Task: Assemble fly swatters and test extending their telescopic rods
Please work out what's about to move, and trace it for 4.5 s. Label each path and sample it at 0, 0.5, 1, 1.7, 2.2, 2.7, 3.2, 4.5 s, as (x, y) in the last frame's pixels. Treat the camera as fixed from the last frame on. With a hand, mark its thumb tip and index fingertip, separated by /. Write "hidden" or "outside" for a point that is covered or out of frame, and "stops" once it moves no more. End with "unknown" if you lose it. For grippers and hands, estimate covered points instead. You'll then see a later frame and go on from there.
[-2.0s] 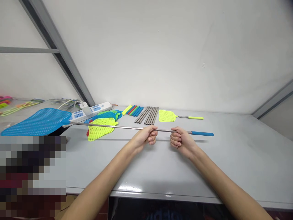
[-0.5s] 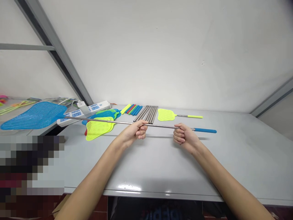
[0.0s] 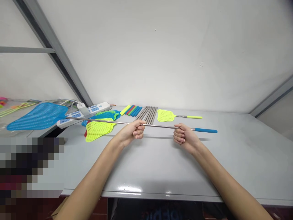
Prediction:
blue telescopic fly swatter: (121, 123) (119, 123) (121, 117) (124, 117) (123, 120) (122, 119) (111, 118) (110, 118)
left hand: (145, 123)/(138, 129) (147, 122)/(140, 130) (146, 119)/(141, 127) (162, 124)/(161, 134) (160, 126)/(161, 134) (158, 123)/(156, 131) (155, 122)/(149, 130) (144, 120)/(137, 127)
right hand: (176, 125)/(185, 133) (179, 122)/(185, 134) (178, 125)/(183, 134) (173, 128)/(174, 139) (170, 128)/(176, 139) (172, 125)/(180, 132) (173, 125)/(181, 131) (180, 124)/(190, 130)

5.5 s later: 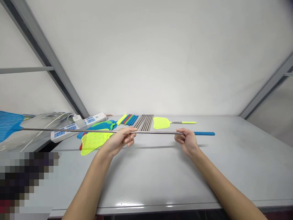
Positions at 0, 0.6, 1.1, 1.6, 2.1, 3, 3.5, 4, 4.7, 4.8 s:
blue telescopic fly swatter: (105, 131) (107, 130) (116, 133) (113, 137) (109, 135) (116, 136) (119, 137) (149, 129) (173, 138) (172, 138)
left hand: (136, 130)/(129, 137) (132, 129)/(126, 135) (138, 128)/(133, 137) (148, 131)/(143, 142) (149, 131)/(141, 140) (151, 131)/(143, 140) (159, 136)/(154, 145) (123, 123)/(128, 125) (145, 132)/(154, 132) (142, 130)/(152, 132)
right hand: (178, 130)/(187, 136) (180, 131)/(188, 136) (183, 127)/(188, 136) (173, 131)/(181, 142) (175, 130)/(183, 137) (181, 125)/(187, 138) (165, 135)/(159, 138) (185, 125)/(183, 130) (170, 132)/(166, 134) (170, 133)/(165, 134)

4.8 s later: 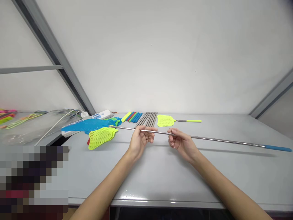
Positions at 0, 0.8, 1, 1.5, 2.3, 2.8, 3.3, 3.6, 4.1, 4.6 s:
blue telescopic fly swatter: (176, 135) (189, 136) (190, 135) (188, 137) (188, 142) (188, 143) (183, 142) (189, 143) (193, 140) (198, 146)
left hand: (146, 127)/(155, 129) (146, 125)/(152, 135) (150, 127)/(159, 133) (153, 134)/(163, 147) (157, 137)/(156, 149) (159, 139)/(159, 153) (160, 135)/(164, 149) (156, 132)/(159, 141) (121, 126)/(133, 127) (130, 129)/(139, 128)
right hand: (174, 131)/(169, 131) (178, 127)/(175, 134) (179, 127)/(175, 134) (175, 131)/(178, 146) (171, 135)/(173, 150) (170, 137)/(171, 152) (167, 137)/(170, 150) (167, 137)/(169, 148) (169, 135)/(171, 146) (170, 137)/(167, 153)

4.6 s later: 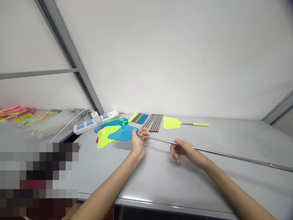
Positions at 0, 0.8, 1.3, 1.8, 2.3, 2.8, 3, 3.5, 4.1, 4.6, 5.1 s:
blue telescopic fly swatter: (206, 150) (215, 156) (218, 157) (218, 157) (218, 153) (219, 153) (219, 158) (201, 142) (202, 142) (204, 143) (208, 146)
left hand: (137, 130)/(145, 129) (140, 138)/(149, 138) (143, 141)/(152, 143) (146, 143)/(154, 146) (151, 145)/(163, 147) (156, 144)/(170, 147) (154, 139)/(166, 143) (147, 133)/(158, 135) (148, 133)/(159, 135) (149, 135)/(162, 140) (153, 137)/(165, 140)
right hand: (177, 139)/(174, 156) (171, 144)/(167, 164) (169, 147)/(165, 168) (168, 147)/(162, 169) (167, 148)/(161, 166) (168, 146)/(156, 152) (168, 143)/(165, 158) (182, 132)/(180, 144) (178, 135)/(177, 151) (178, 136)/(177, 152) (176, 138)/(173, 154)

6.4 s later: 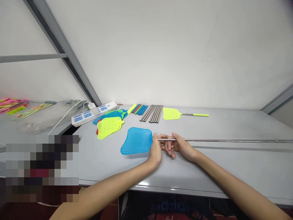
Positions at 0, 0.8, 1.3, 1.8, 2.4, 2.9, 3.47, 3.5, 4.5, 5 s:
blue telescopic fly swatter: (214, 141) (207, 140) (205, 141) (210, 145) (208, 144) (206, 140) (202, 135) (203, 134) (192, 130) (199, 132)
left hand: (157, 132)/(170, 138) (155, 128)/(169, 133) (152, 128)/(161, 130) (158, 130)/(171, 134) (163, 131)/(174, 138) (165, 130)/(174, 138) (163, 129)/(165, 129) (163, 129)/(165, 130) (144, 121)/(150, 125) (146, 123)/(152, 126)
right hand: (173, 133)/(170, 149) (171, 131)/(168, 145) (171, 131)/(168, 145) (171, 133)/(170, 149) (170, 133)/(165, 150) (170, 132)/(174, 146) (175, 127)/(180, 136) (175, 127)/(180, 136) (188, 122)/(186, 131) (186, 124)/(184, 131)

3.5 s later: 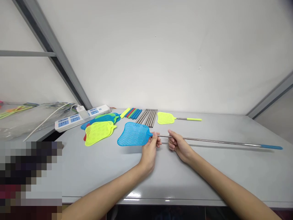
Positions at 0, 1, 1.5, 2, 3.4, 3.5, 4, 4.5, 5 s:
blue telescopic fly swatter: (198, 139) (186, 135) (193, 137) (190, 137) (193, 135) (191, 135) (187, 138) (183, 139) (182, 140)
left hand: (157, 134)/(160, 135) (138, 126)/(145, 130) (141, 128)/(146, 131) (133, 128)/(143, 132) (137, 135)/(143, 136) (136, 136)/(143, 137) (133, 137)/(142, 139) stops
right hand: (170, 131)/(175, 141) (182, 127)/(181, 136) (180, 129)/(179, 136) (178, 130)/(177, 136) (176, 131)/(166, 133) (175, 131)/(166, 132) (174, 133)/(164, 131) (172, 135)/(163, 133) (172, 136)/(162, 133)

